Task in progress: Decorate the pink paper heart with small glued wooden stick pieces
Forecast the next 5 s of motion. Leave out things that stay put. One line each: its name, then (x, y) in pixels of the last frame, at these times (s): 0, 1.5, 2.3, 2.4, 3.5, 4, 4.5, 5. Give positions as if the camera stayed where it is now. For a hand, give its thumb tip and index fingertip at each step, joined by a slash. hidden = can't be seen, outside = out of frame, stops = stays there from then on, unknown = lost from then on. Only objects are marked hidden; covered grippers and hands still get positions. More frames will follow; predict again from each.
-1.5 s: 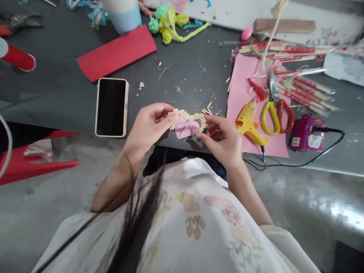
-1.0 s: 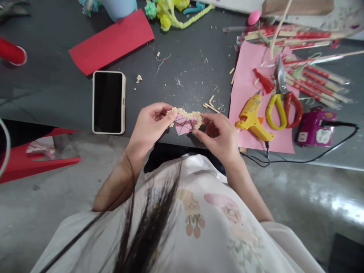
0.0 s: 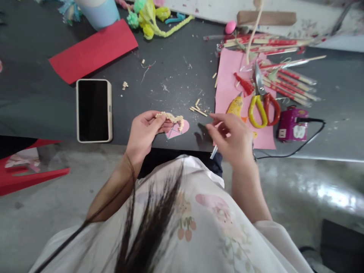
yellow hot glue gun: (235, 108) (224, 135) (205, 136) (205, 136) (204, 136) (204, 137) (224, 131) (222, 121)
right hand: (210, 126)/(211, 117) (215, 148)/(214, 146) (201, 151)/(197, 146) (201, 151)/(198, 147) (200, 152)/(195, 147) (199, 153)/(198, 149) (219, 141)/(221, 131) (226, 135)/(231, 118)

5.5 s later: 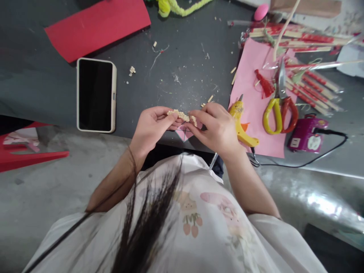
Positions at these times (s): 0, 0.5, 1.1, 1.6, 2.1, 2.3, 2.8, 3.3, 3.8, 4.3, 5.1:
curved border of glued wooden stick pieces: (183, 116) (180, 116) (178, 119) (180, 121) (178, 121) (178, 121) (179, 120) (181, 120) (178, 119) (177, 120) (176, 121)
left hand: (183, 111)/(180, 116) (182, 113)/(178, 117) (178, 117)/(177, 120) (180, 117)/(177, 120) (177, 116)/(175, 120) (177, 117)/(175, 121) (178, 116)/(176, 120) (176, 117)/(174, 120) (178, 117)/(175, 120) (177, 117)/(175, 121) (183, 121)/(177, 123)
right hand: (187, 123)/(187, 117) (186, 121)/(186, 123) (186, 120)/(187, 126) (186, 123)/(187, 124) (186, 122)/(187, 126) (185, 121)/(187, 127) (186, 121)/(186, 126) (191, 127)/(193, 120) (187, 125)/(185, 122) (183, 123)/(185, 126) (187, 121)/(187, 129)

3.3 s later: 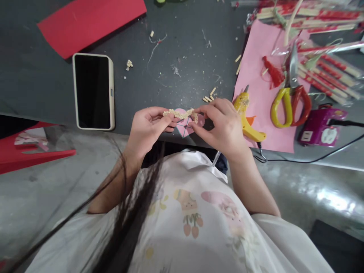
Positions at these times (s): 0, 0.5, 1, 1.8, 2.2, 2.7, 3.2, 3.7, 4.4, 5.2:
curved border of glued wooden stick pieces: (181, 115) (179, 115) (177, 115) (176, 117) (177, 119) (176, 119) (175, 120) (175, 119) (173, 119) (183, 119)
left hand: (176, 112)/(174, 115) (178, 112)/(175, 116) (178, 112)/(175, 116) (183, 116)/(177, 118) (176, 122)/(175, 114) (177, 121)/(177, 117) (176, 119)/(177, 119) (177, 120)/(179, 119) (158, 122)/(163, 118) (170, 134)/(172, 116)
right hand: (192, 122)/(194, 114) (188, 121)/(186, 117) (184, 118)/(186, 122) (188, 116)/(188, 124) (187, 119)/(188, 124) (186, 119)/(186, 123) (186, 118)/(185, 123) (185, 119)/(185, 124) (185, 120)/(184, 122) (209, 126)/(208, 119)

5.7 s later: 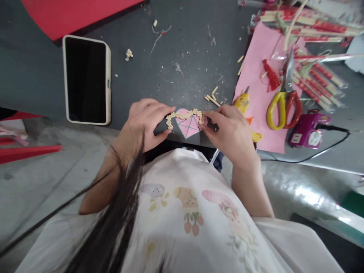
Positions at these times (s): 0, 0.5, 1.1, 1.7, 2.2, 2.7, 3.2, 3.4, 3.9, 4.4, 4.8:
curved border of glued wooden stick pieces: (185, 116) (184, 116) (193, 117) (195, 112) stops
left hand: (172, 130)/(177, 112) (171, 130)/(176, 111) (179, 128)/(187, 109) (179, 119)/(190, 102) (178, 117)/(190, 101) stops
right hand: (204, 123)/(202, 117) (204, 123)/(201, 118) (210, 130)/(210, 123) (210, 126)/(211, 121) (210, 125)/(210, 121) (211, 123)/(209, 121) (214, 123)/(211, 120) (214, 123)/(211, 120) (212, 124)/(210, 120) stops

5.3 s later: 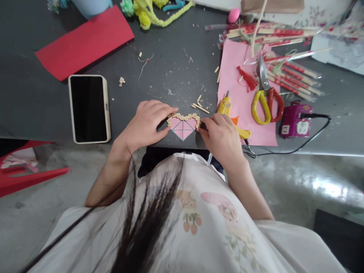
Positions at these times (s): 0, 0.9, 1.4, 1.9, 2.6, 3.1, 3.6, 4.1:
right hand: (201, 127)/(201, 125) (201, 129)/(202, 122) (201, 128)/(201, 121) stops

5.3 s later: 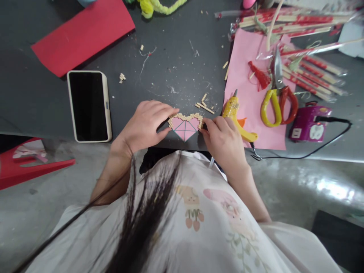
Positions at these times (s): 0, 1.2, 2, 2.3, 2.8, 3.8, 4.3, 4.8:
left hand: (171, 128)/(179, 112) (160, 145)/(172, 142) (170, 152)/(175, 149) (186, 145)/(183, 137) (185, 145)/(182, 140) (182, 143)/(178, 144) (180, 140)/(178, 135) (174, 130)/(172, 114)
right hand: (205, 129)/(203, 121) (189, 149)/(187, 135) (199, 153)/(197, 143) (209, 142)/(206, 132) (205, 128)/(201, 113) (202, 125)/(201, 119) (202, 128)/(199, 116) (202, 127)/(199, 116)

